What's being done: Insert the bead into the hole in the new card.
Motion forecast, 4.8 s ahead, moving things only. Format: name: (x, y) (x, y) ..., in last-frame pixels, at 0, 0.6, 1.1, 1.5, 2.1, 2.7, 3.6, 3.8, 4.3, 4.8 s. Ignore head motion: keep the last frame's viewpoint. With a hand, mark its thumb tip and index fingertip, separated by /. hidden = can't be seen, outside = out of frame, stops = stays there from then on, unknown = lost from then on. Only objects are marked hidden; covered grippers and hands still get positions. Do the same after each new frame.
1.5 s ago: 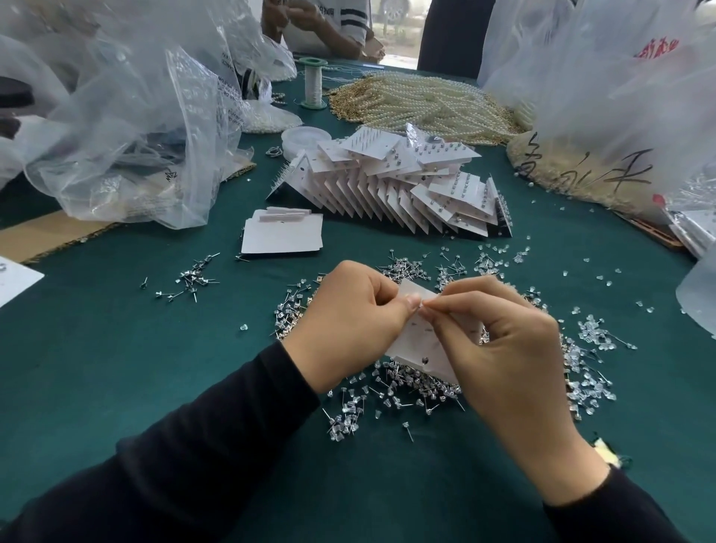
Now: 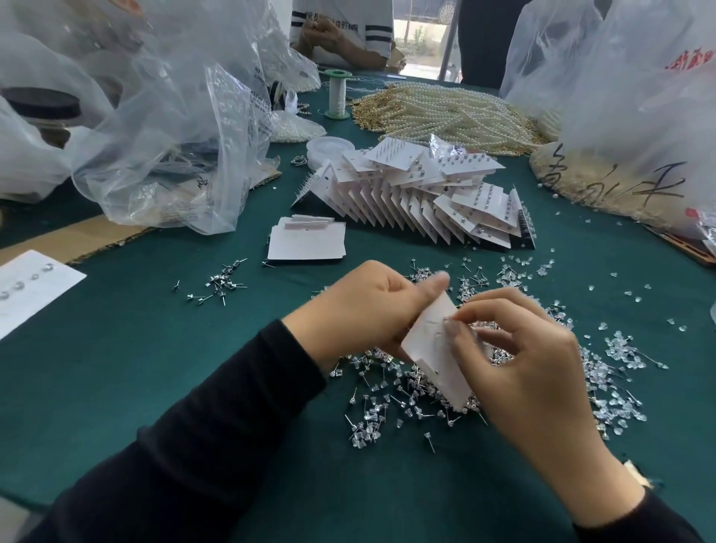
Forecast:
white earring display card: (440, 349) (463, 350) (486, 350) (489, 351) (479, 358) (448, 347) (440, 304) (443, 306) (466, 333) (466, 337)
small rhinestone stud: hidden hidden (403, 264) (457, 291) (471, 298) hidden hidden hidden hidden hidden
left hand: (445, 279)/(425, 334) (371, 274)/(370, 260) (402, 255)/(407, 258) (455, 296)/(455, 301) (477, 295)/(449, 303) (448, 318)/(446, 329) (403, 275)/(403, 281) (408, 278)/(407, 285) (450, 297)/(452, 311) (448, 300)/(449, 317)

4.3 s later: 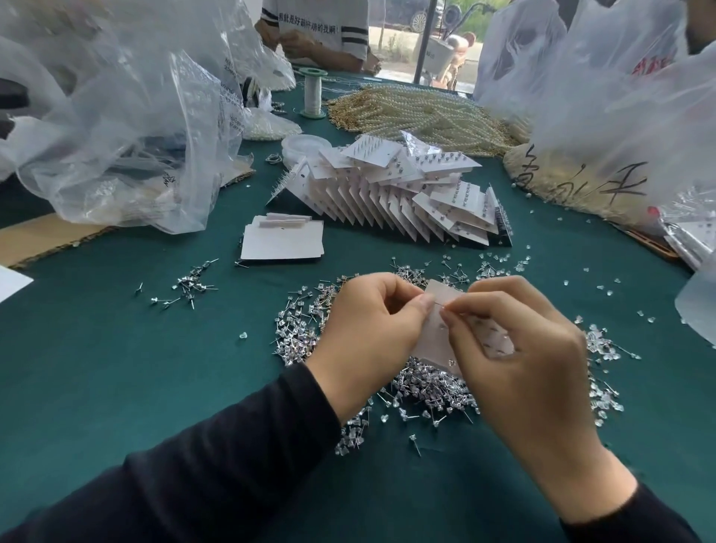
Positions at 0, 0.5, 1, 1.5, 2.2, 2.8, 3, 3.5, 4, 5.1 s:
white earring display card: (450, 329) (449, 334) (453, 335) (449, 336) (448, 336) (509, 325) (497, 329) (441, 394) (442, 295) (420, 157)
left hand: (432, 294)/(435, 308) (431, 297)/(432, 314) (437, 299)/(440, 319) (436, 299)/(441, 320) (444, 301)/(445, 323) (468, 299)/(466, 286) (466, 329)/(474, 288) (451, 315)/(476, 304) (418, 264)/(422, 253) (406, 143)/(388, 157)
right hand: (452, 311)/(451, 309) (446, 313)/(444, 312) (445, 313)/(441, 309) (449, 316)/(446, 314) (452, 315)/(447, 308) (516, 295)/(465, 277) (503, 295)/(447, 289) (475, 310)/(447, 310) (471, 304)/(465, 307) (508, 314)/(502, 315)

